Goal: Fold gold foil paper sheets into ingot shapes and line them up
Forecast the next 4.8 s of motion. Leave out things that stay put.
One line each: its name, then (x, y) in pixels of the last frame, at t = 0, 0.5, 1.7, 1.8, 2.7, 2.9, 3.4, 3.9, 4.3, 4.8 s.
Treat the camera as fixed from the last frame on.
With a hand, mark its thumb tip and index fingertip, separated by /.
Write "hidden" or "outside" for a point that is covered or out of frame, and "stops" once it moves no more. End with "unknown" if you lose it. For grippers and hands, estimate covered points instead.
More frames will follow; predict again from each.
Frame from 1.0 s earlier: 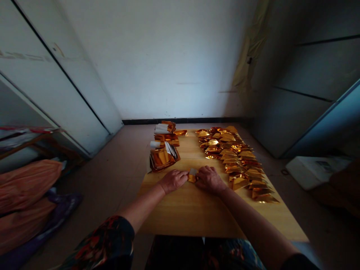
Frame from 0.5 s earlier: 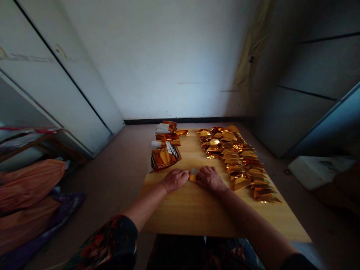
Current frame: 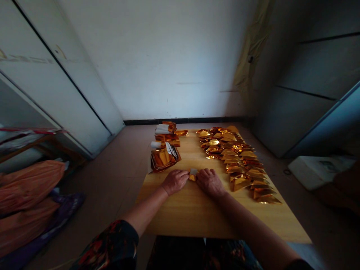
left hand: (187, 178)/(189, 178) (186, 178)/(187, 180) (184, 173)/(189, 169) (184, 172)/(188, 169) (184, 172)/(187, 168) (184, 171)/(187, 167) (183, 171)/(187, 171) stops
right hand: (197, 179)/(198, 178) (197, 179)/(195, 177) (200, 174)/(197, 174) (200, 173)/(198, 173) (200, 171)/(199, 173) (200, 171)/(199, 171) (199, 171)/(199, 172) (201, 168)/(200, 169) (200, 169)/(197, 170) (197, 172)/(197, 169)

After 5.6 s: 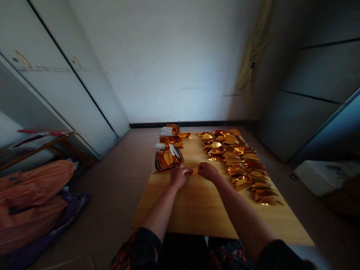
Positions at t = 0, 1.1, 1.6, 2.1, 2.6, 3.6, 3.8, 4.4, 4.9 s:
left hand: (188, 172)/(192, 171) (187, 173)/(191, 171) (187, 173)/(191, 171) (187, 173)/(191, 172) (184, 178)/(190, 177) (191, 176)/(196, 177) (192, 173)/(198, 174) (198, 171)/(200, 170) (199, 170)/(199, 172)
right hand: (199, 171)/(199, 171) (202, 173)/(199, 171) (207, 172)/(203, 171) (197, 170)/(192, 169) (191, 173)/(193, 170) (197, 167)/(194, 166) (197, 167)/(195, 166) (203, 168)/(204, 167) (207, 169)/(206, 167)

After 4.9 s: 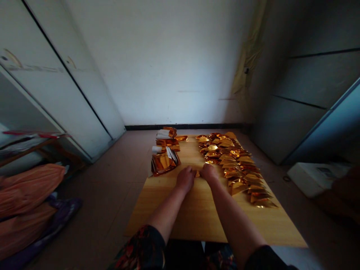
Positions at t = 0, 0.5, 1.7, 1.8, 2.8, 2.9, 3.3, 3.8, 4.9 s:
left hand: (195, 173)/(195, 175) (194, 178)/(197, 173) (191, 173)/(191, 177) (190, 174)/(191, 177) (185, 172)/(189, 172) stops

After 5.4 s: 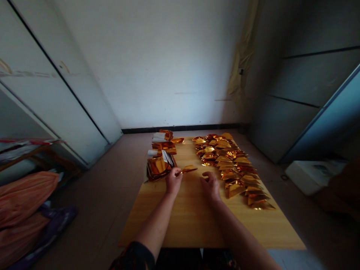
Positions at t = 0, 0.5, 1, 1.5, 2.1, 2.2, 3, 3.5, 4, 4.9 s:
gold foil paper ingot: (189, 169) (194, 159) (191, 150) (188, 143) (188, 141) (188, 141) (188, 143) (193, 158) (193, 168) (191, 171)
left hand: (181, 174)/(181, 171) (186, 161)/(187, 160) (185, 153)/(185, 152) (183, 146)/(184, 145) (184, 152)/(186, 149) (185, 151)/(187, 147) (191, 148)/(191, 146) (191, 162)/(192, 158) (184, 172)/(191, 166) (183, 170)/(187, 169)
right hand: (202, 178)/(202, 176) (204, 184)/(202, 184) (204, 186)/(202, 186) (203, 188)/(202, 189) (203, 188)/(202, 188) (204, 188)/(202, 187) (203, 189)/(202, 189) (202, 182)/(201, 181) (198, 172)/(195, 170) (199, 170)/(196, 173)

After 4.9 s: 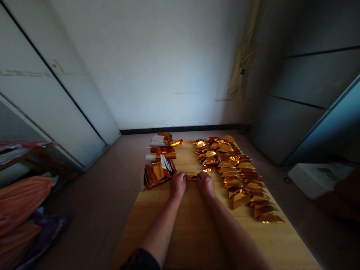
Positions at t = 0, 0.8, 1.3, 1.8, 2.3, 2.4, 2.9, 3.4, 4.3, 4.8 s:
gold foil paper ingot: (191, 177) (191, 172) (191, 172) (193, 175) (192, 174) (193, 175) (195, 174) (192, 175) (190, 182) (190, 184)
left hand: (183, 176)/(188, 175) (184, 173)/(184, 168) (187, 173)/(186, 168) (189, 173)/(184, 174) (188, 172)/(185, 174) (188, 172)/(186, 174) (189, 172)/(188, 174) (187, 171)/(186, 173) (188, 187)/(191, 179) (186, 186)/(190, 179)
right hand: (200, 176)/(197, 179) (200, 175)/(197, 175) (200, 176)/(198, 175) (202, 177)/(200, 175) (200, 177)/(200, 176) (200, 177)/(200, 175) (201, 179)/(200, 178) (198, 179)/(198, 178) (200, 182)/(196, 183) (196, 186)/(194, 185)

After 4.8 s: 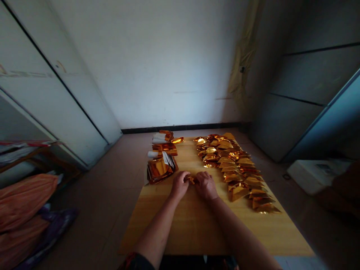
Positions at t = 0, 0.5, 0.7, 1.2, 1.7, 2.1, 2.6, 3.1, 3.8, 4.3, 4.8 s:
left hand: (187, 182)/(191, 175) (187, 181)/(193, 175) (187, 181)/(193, 176) (184, 181)/(190, 179) (185, 180)/(188, 182) (184, 181)/(186, 183) (185, 179)/(186, 180) (187, 180)/(186, 181) (187, 181)/(186, 181) (187, 181)/(186, 182) (186, 181)/(188, 179)

